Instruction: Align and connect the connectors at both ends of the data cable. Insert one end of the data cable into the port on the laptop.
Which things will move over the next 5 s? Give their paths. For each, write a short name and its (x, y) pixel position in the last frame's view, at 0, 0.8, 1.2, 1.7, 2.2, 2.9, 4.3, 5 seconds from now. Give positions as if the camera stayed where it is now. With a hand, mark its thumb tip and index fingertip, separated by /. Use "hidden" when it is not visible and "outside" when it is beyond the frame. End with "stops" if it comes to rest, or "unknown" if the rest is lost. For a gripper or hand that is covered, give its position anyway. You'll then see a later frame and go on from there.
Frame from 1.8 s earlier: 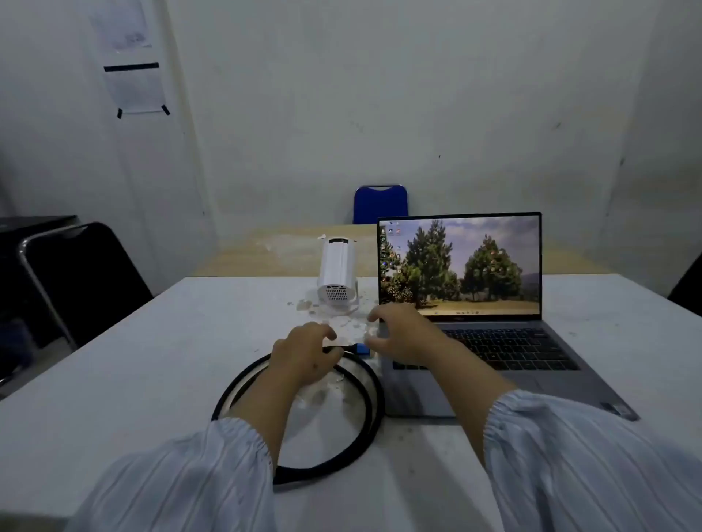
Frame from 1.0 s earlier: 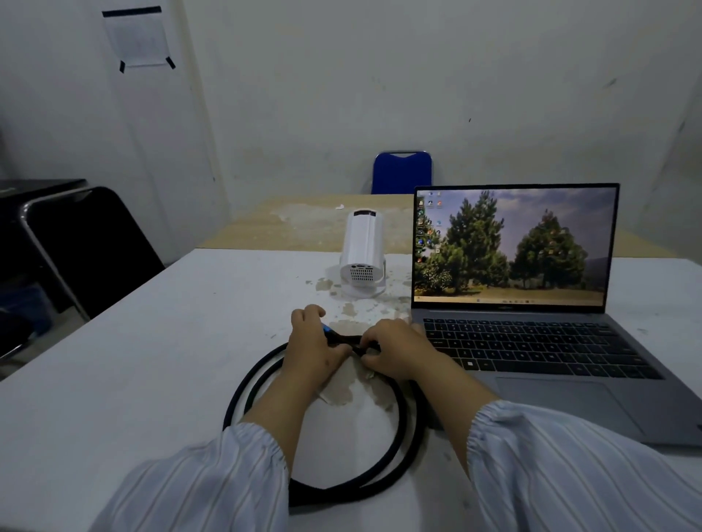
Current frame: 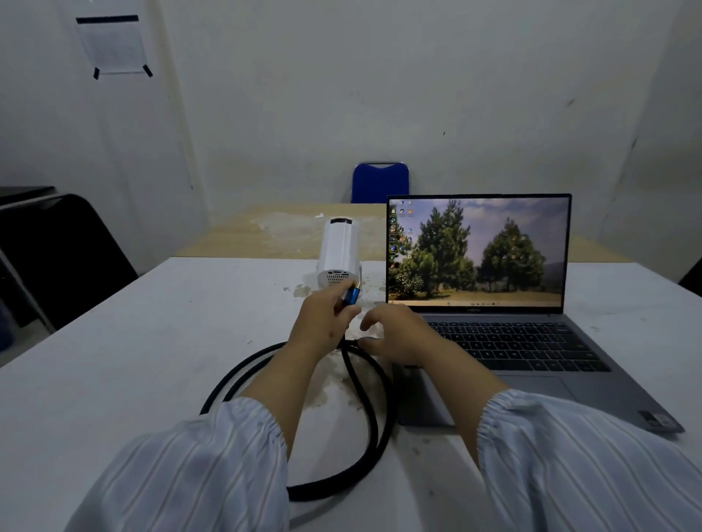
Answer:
black data cable with blue connectors: (307, 417) (320, 416) (317, 412) (311, 407) (252, 376) (248, 375) (256, 354) (261, 353)
left hand: (357, 302)/(355, 274) (361, 322)/(358, 309) (353, 320)/(348, 309) (360, 321)/(369, 327) (360, 336)/(358, 331) (371, 340)/(367, 331) (364, 340)/(369, 325) (374, 341)/(377, 325)
right hand: (357, 339)/(361, 326) (376, 344)/(374, 331) (360, 325)/(357, 323) (367, 329)/(356, 316) (362, 334)/(360, 327) (389, 317)/(374, 323) (398, 313)/(388, 314) (398, 313)/(387, 314)

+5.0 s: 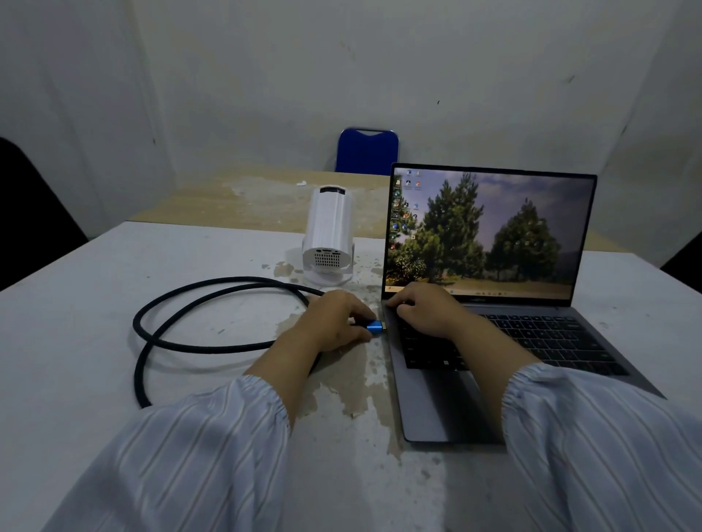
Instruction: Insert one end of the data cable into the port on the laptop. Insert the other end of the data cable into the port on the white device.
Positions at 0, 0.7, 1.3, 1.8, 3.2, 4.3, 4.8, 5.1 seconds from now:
black data cable with blue connectors: (236, 346) (240, 335) (241, 338) (242, 336) (245, 324) (245, 332) (257, 329) (259, 331)
left hand: (370, 333)/(373, 314) (371, 333)/(371, 317) (374, 335)/(371, 319) (374, 334)/(372, 319) (317, 249)/(318, 237) (319, 255)/(324, 214) (322, 251)/(329, 220) (323, 248)/(329, 220)
right hand: (400, 302)/(385, 301) (400, 303)/(385, 302) (398, 304)/(384, 303) (397, 305)/(384, 303) (331, 260)/(333, 247) (344, 301)/(347, 297) (335, 264)/(338, 265) (325, 261)/(329, 265)

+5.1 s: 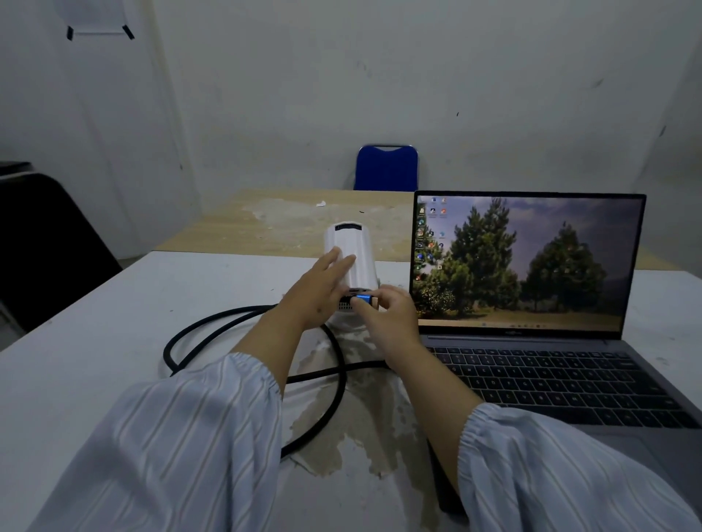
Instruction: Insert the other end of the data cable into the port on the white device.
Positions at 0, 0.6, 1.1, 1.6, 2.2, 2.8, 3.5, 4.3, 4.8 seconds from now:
black data cable with blue connectors: (280, 373) (291, 374) (295, 374) (296, 374) (297, 375) (300, 381) stops
left hand: (345, 282)/(350, 251) (346, 270)/(349, 254) (346, 264)/(348, 253) (345, 263)/(347, 254) (346, 263)/(349, 255) (345, 264)/(351, 259) (343, 266)/(350, 259) (343, 258)/(332, 262) (343, 268)/(340, 273)
right hand: (347, 296)/(351, 300) (354, 285)/(366, 302) (356, 275)/(361, 285) (370, 281)/(360, 280) (340, 284)/(334, 290) (343, 285)/(349, 288) (349, 283)/(349, 287) (357, 263)/(364, 263) (346, 278)/(363, 265)

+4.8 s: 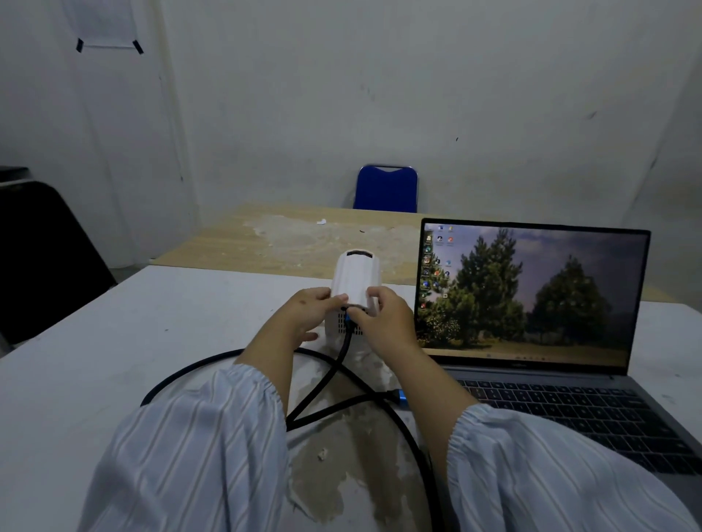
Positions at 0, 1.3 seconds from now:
left hand: (347, 293)/(343, 297) (352, 305)/(334, 283)
right hand: (350, 304)/(367, 290) (359, 316)/(375, 285)

